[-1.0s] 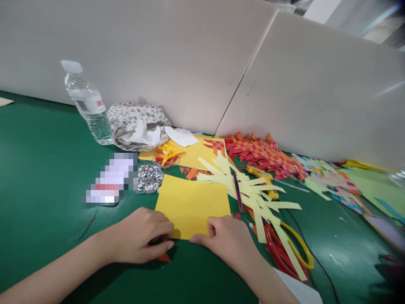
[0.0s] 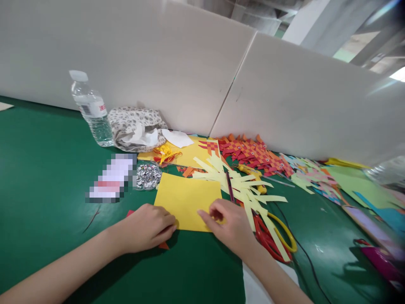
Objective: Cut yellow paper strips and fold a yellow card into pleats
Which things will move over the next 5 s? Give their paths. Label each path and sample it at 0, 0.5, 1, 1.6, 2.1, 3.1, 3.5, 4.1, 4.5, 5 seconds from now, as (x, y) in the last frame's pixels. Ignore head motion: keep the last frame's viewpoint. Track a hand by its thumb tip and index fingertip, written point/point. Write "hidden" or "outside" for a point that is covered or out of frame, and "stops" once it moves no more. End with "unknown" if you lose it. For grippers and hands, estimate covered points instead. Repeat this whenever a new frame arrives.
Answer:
yellow paper card: (190, 203) (191, 198) (191, 188) (197, 180) (195, 179) (188, 202) (186, 205) (190, 216) (183, 181) (190, 196)
left hand: (174, 226)/(169, 234) (172, 206)/(166, 211) (168, 198)/(172, 197) (163, 185)/(161, 187) (162, 184)/(157, 190) (166, 192)/(165, 179) (168, 196)/(169, 188) (172, 208)/(179, 204) (159, 190)/(160, 183) (166, 191)/(167, 191)
right hand: (202, 211)/(214, 222) (193, 222)/(185, 215) (212, 200)/(210, 201) (226, 187)/(231, 190) (224, 187)/(226, 202) (220, 193)/(226, 176) (218, 194)/(219, 184) (218, 197)/(219, 192) (221, 194)/(223, 179) (213, 214)/(216, 203)

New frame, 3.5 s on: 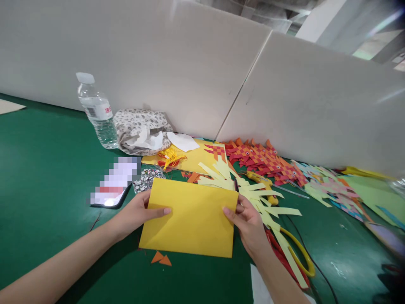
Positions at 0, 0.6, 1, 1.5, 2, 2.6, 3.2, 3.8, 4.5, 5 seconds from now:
yellow paper card: (191, 218) (195, 232) (188, 190) (195, 208) (199, 205) (197, 207) (200, 214) (192, 213) (193, 215) (198, 212)
left hand: (171, 208)/(172, 198) (175, 224)/(183, 219) (162, 200)/(163, 191) (170, 201)/(171, 201) (162, 193)/(174, 193) (173, 201)/(171, 189) (177, 211)/(178, 202) (169, 199)/(176, 197) (168, 198)/(175, 198) (172, 203)/(175, 191)
right hand: (226, 207)/(227, 194) (226, 211)/(227, 205) (229, 207)/(232, 190) (221, 231)/(224, 217) (225, 210)/(226, 201) (226, 205)/(233, 193) (202, 212)/(196, 195) (189, 201)/(188, 205) (187, 202)/(185, 204) (195, 195)/(191, 200)

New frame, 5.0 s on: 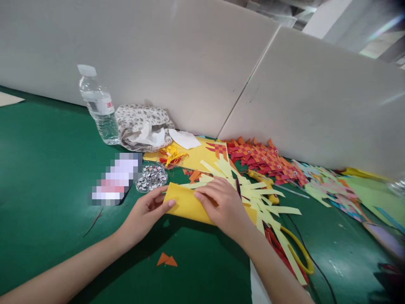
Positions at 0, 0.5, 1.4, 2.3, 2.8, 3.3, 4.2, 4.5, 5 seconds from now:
yellow paper card: (202, 209) (203, 209) (191, 227) (181, 213) (181, 214) (181, 215) (182, 225) (179, 225) (181, 234)
left hand: (175, 200)/(178, 188) (174, 197)/(172, 203) (169, 190)/(169, 209) (174, 197)/(178, 194) (175, 199)/(180, 199) (177, 199)/(180, 198) (170, 190)/(171, 203) (173, 192)/(171, 203) (163, 182)/(166, 190)
right hand: (198, 192)/(195, 198) (202, 190)/(198, 195) (190, 192)/(191, 202) (191, 194)/(185, 195) (190, 196)/(188, 202) (192, 194)/(187, 205) (187, 198)/(185, 204) (185, 200)/(182, 200) (181, 207)/(180, 208)

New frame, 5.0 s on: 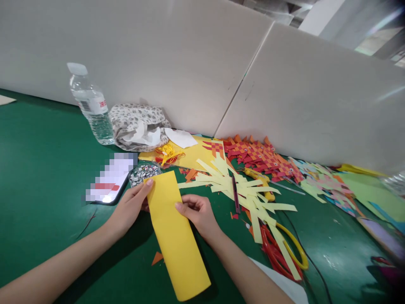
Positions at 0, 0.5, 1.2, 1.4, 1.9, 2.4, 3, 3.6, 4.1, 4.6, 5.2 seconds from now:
yellow paper card: (175, 233) (178, 227) (170, 197) (172, 196) (171, 195) (172, 194) (171, 195) (176, 189) (182, 184) (163, 167) (174, 170)
left hand: (156, 181)/(160, 189) (166, 190)/(166, 204) (165, 190)/(164, 205) (166, 191)/(166, 205) (167, 192)/(167, 206) (168, 192)/(167, 203) (167, 192)/(167, 201) (172, 200)/(169, 218) (176, 209)/(170, 225) (167, 191)/(164, 203) (175, 210)/(175, 208)
right hand: (175, 205)/(174, 207) (180, 199)/(179, 202) (180, 198)/(180, 201) (181, 197)/(181, 201) (182, 195)/(181, 196) (182, 194)/(178, 194) (182, 194)/(178, 197) (187, 192)/(184, 195) (192, 190)/(187, 192) (185, 193)/(184, 189) (187, 190)/(190, 194)

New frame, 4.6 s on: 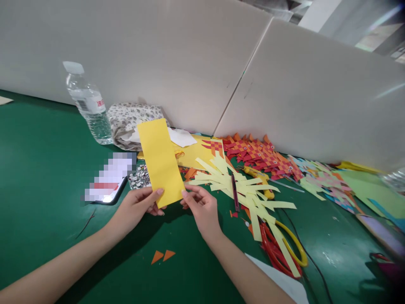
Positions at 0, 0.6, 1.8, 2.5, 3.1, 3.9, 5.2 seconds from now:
yellow paper card: (161, 165) (172, 169) (161, 174) (162, 198) (169, 210) (172, 231) (197, 181)
left hand: (165, 190)/(162, 201) (173, 209)/(174, 207) (171, 208)/(151, 228) (171, 205)/(160, 223) (171, 212)/(161, 236) (169, 203)/(159, 234) (154, 186)/(147, 166)
right hand: (184, 191)/(183, 187) (186, 188)/(189, 193) (185, 193)/(183, 196) (186, 195)/(186, 206) (181, 194)/(184, 195) (180, 196)/(185, 207) (213, 190)/(210, 190)

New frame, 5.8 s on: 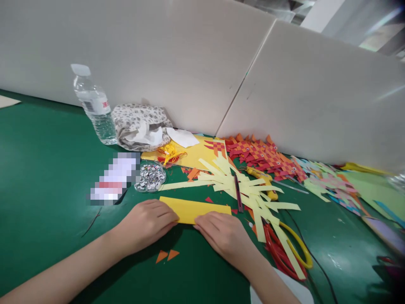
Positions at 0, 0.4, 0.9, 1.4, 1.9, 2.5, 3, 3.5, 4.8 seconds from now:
yellow paper card: (194, 212) (192, 212) (189, 212) (190, 214) (191, 218) (190, 219) (190, 214) stops
left hand: (174, 222)/(177, 222) (174, 214)/(175, 216) (177, 210)/(175, 204) (175, 212)/(175, 208) (177, 214)/(181, 213) (180, 218)/(182, 216) (177, 214)/(177, 209) (175, 211)/(174, 207) (175, 210)/(173, 209)
right hand: (199, 225)/(194, 225) (206, 216)/(203, 217) (204, 211)/(202, 200) (205, 214)/(203, 206) (206, 214)/(203, 215) (202, 215)/(198, 217) (206, 212)/(203, 214) stops

